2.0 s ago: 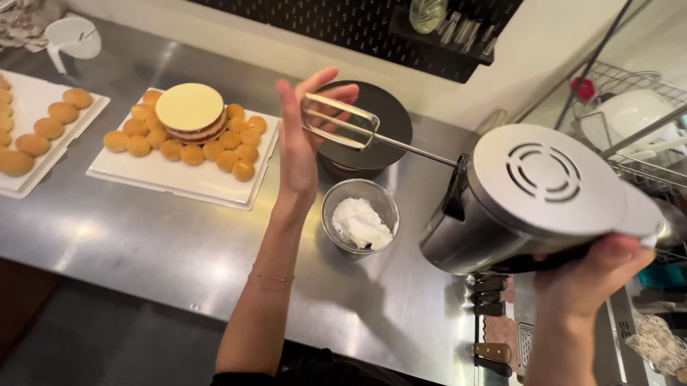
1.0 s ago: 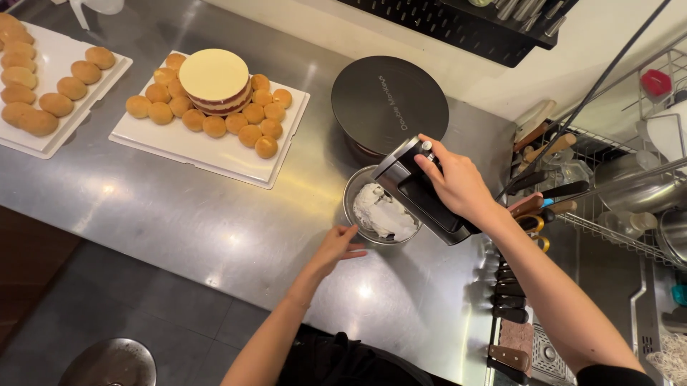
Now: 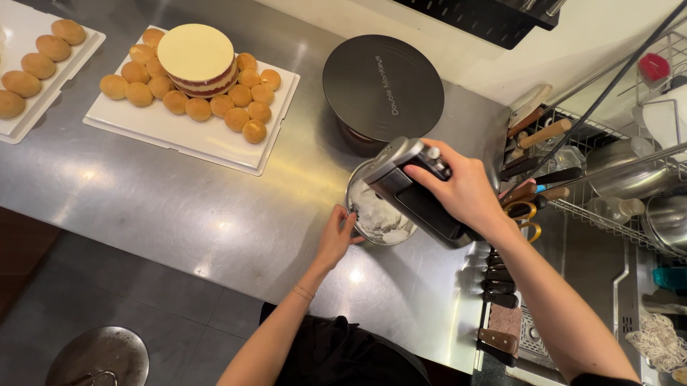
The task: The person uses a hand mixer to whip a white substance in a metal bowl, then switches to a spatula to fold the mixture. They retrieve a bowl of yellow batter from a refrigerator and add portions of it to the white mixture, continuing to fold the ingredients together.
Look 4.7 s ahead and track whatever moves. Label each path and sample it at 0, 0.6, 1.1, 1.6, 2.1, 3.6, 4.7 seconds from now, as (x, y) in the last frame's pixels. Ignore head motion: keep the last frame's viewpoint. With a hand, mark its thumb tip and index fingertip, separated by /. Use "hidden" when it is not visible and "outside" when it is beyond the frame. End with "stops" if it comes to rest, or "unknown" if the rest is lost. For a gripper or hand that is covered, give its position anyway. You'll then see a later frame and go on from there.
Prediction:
black and silver electric hand mixer: (421, 193) (428, 204) (432, 203) (420, 202) (422, 198) (432, 205) (434, 199)
right hand: (407, 173)/(415, 141) (415, 177)/(420, 156) (419, 177)/(424, 155) (407, 174)/(411, 152) (403, 170)/(409, 149) (416, 174)/(422, 154) (422, 175)/(426, 150)

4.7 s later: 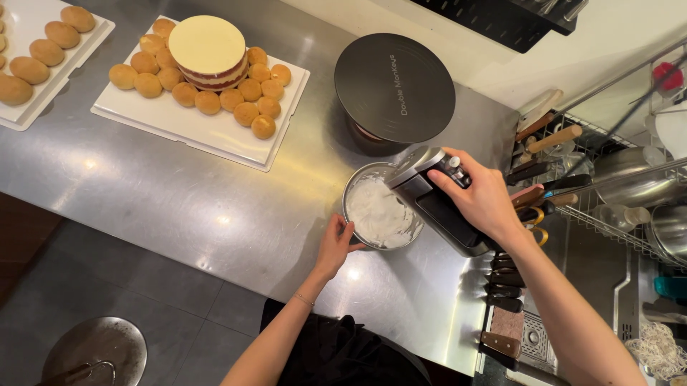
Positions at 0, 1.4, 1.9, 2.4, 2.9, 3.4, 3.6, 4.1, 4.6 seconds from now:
black and silver electric hand mixer: (442, 202) (449, 224) (429, 224) (446, 208) (426, 207) (432, 188) (436, 191) (427, 197) (448, 200)
right hand: (431, 177)/(436, 153) (428, 214)/(438, 176) (410, 226)/(418, 181) (430, 203)/(445, 164) (404, 197)/(407, 161) (411, 165)/(438, 159) (415, 170)/(441, 164) (405, 176)/(427, 168) (427, 184)/(446, 164)

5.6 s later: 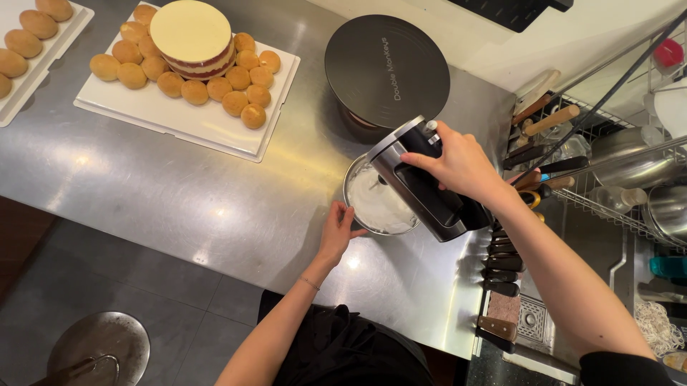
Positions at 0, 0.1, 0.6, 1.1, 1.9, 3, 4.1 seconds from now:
black and silver electric hand mixer: (425, 178) (427, 177) (450, 198) (424, 184) (438, 191) (446, 182) (446, 182)
right hand: (403, 158)/(426, 146) (404, 159)/(427, 148) (431, 179)/(451, 171) (404, 163)/(424, 154) (410, 176)/(430, 162) (421, 166)/(441, 152) (426, 164)/(448, 156)

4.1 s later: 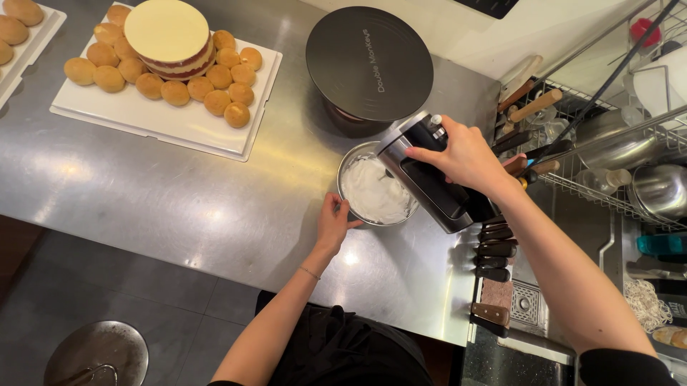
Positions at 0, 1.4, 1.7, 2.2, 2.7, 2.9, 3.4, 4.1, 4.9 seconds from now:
black and silver electric hand mixer: (433, 172) (441, 176) (416, 176) (433, 171) (427, 171) (424, 172) (437, 179) (437, 173) (436, 186)
right hand: (411, 154)/(433, 145) (418, 159)/(437, 140) (393, 160)/(411, 146) (409, 153)/(431, 143) (403, 156)/(424, 137) (400, 159)/(419, 133) (414, 164)/(432, 148) (413, 158)/(433, 144) (413, 174)/(429, 157)

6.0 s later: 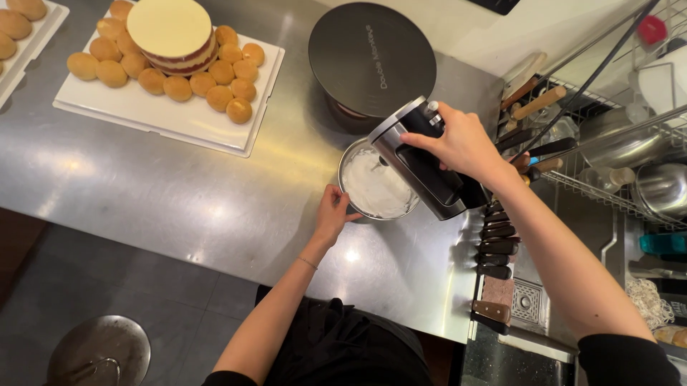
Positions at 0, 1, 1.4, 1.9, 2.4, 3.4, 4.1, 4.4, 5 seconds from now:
black and silver electric hand mixer: (425, 158) (414, 160) (446, 175) (429, 171) (428, 163) (438, 160) (429, 156) (449, 178) (413, 163)
right hand: (403, 139)/(428, 132) (391, 139)/(414, 130) (419, 158)/(441, 138) (405, 153)/(426, 145) (410, 141)/(431, 138) (419, 139)/(440, 131) (408, 137)/(432, 129) (424, 158)/(448, 147) (391, 146)/(412, 131)

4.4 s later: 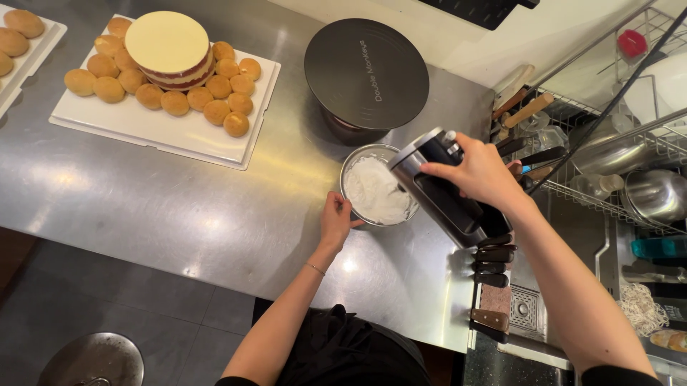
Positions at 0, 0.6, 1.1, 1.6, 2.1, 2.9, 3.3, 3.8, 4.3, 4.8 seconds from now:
black and silver electric hand mixer: (445, 188) (410, 174) (432, 173) (436, 184) (448, 181) (425, 189) (432, 178) (444, 171) (434, 167) (441, 175)
right hand: (421, 169)/(444, 158) (388, 158)/(408, 143) (413, 152)/(434, 141) (417, 168)/(437, 157) (427, 164)/(446, 150) (402, 175)/(417, 158) (405, 162)/(425, 146) (429, 150)/(449, 141) (422, 149)/(437, 128) (430, 159)/(443, 129)

